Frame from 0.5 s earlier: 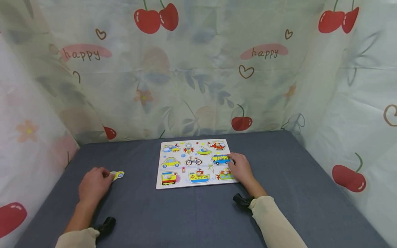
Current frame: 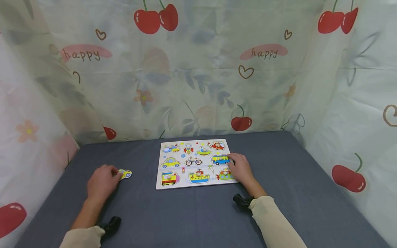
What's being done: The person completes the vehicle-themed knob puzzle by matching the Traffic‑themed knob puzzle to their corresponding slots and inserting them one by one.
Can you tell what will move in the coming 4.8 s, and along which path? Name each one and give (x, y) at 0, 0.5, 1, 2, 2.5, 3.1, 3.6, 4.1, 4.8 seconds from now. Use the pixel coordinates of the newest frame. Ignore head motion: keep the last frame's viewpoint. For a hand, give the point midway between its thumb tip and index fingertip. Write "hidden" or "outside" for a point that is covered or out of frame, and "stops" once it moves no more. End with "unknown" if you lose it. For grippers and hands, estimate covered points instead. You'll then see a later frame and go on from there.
yellow car puzzle piece: (123, 174) (131, 171) (137, 170) (149, 165) (157, 161) (166, 162) (172, 161) stops
left hand: (122, 173) (130, 170) (136, 168) (147, 164) (156, 161) (165, 160) (170, 159) stops

